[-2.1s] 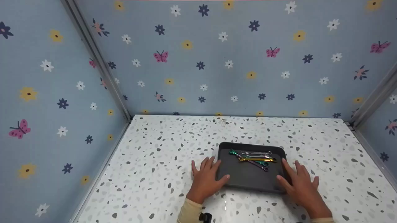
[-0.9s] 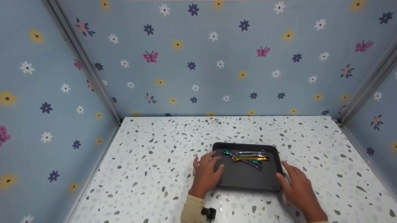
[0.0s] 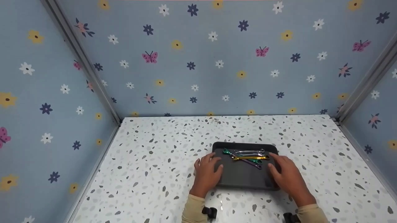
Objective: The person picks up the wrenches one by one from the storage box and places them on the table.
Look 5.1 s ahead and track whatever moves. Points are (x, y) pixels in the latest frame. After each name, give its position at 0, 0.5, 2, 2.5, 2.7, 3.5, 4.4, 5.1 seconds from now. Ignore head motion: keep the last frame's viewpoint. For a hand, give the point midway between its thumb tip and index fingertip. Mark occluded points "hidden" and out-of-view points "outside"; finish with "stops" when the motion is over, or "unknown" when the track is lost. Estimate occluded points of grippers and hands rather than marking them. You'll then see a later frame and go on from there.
right hand: (265, 155) (258, 157) (254, 154) (250, 151) (250, 151) (250, 150) (249, 154) (248, 155)

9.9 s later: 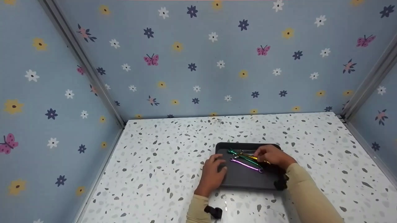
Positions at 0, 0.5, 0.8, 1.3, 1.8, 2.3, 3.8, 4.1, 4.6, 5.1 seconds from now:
gold wrench: (254, 158) (255, 158) (254, 159) (257, 155) (259, 153) (262, 152) (270, 150) (275, 148) (282, 148) (290, 152)
right hand: (253, 155) (253, 155) (253, 155) (255, 153) (255, 150) (258, 148) (265, 146) (269, 143) (277, 143) (283, 146)

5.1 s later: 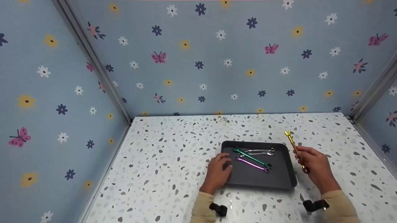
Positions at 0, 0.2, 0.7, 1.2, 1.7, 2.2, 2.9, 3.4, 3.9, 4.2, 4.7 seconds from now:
gold wrench: (297, 152) (297, 153) (302, 159) (307, 164) (309, 165) (307, 166) (306, 166) (306, 168) stops
right hand: (290, 146) (291, 148) (295, 152) (300, 157) (301, 159) (300, 159) (300, 159) (299, 160) stops

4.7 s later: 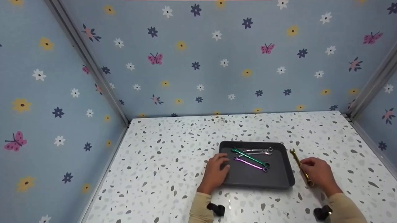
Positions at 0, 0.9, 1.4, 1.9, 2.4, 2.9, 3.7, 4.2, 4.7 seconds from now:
right hand: (296, 161) (295, 161) (297, 160) (297, 160) (297, 159) (297, 158) (296, 155) (294, 151) (290, 150)

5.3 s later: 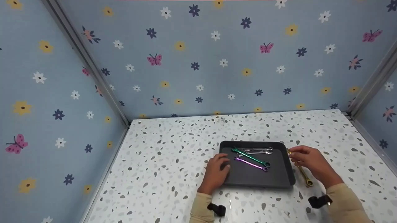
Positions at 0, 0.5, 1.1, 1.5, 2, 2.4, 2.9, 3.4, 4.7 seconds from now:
right hand: (285, 149) (277, 149) (271, 146) (264, 148) (257, 149) (253, 152) (248, 154) (246, 156) (246, 159)

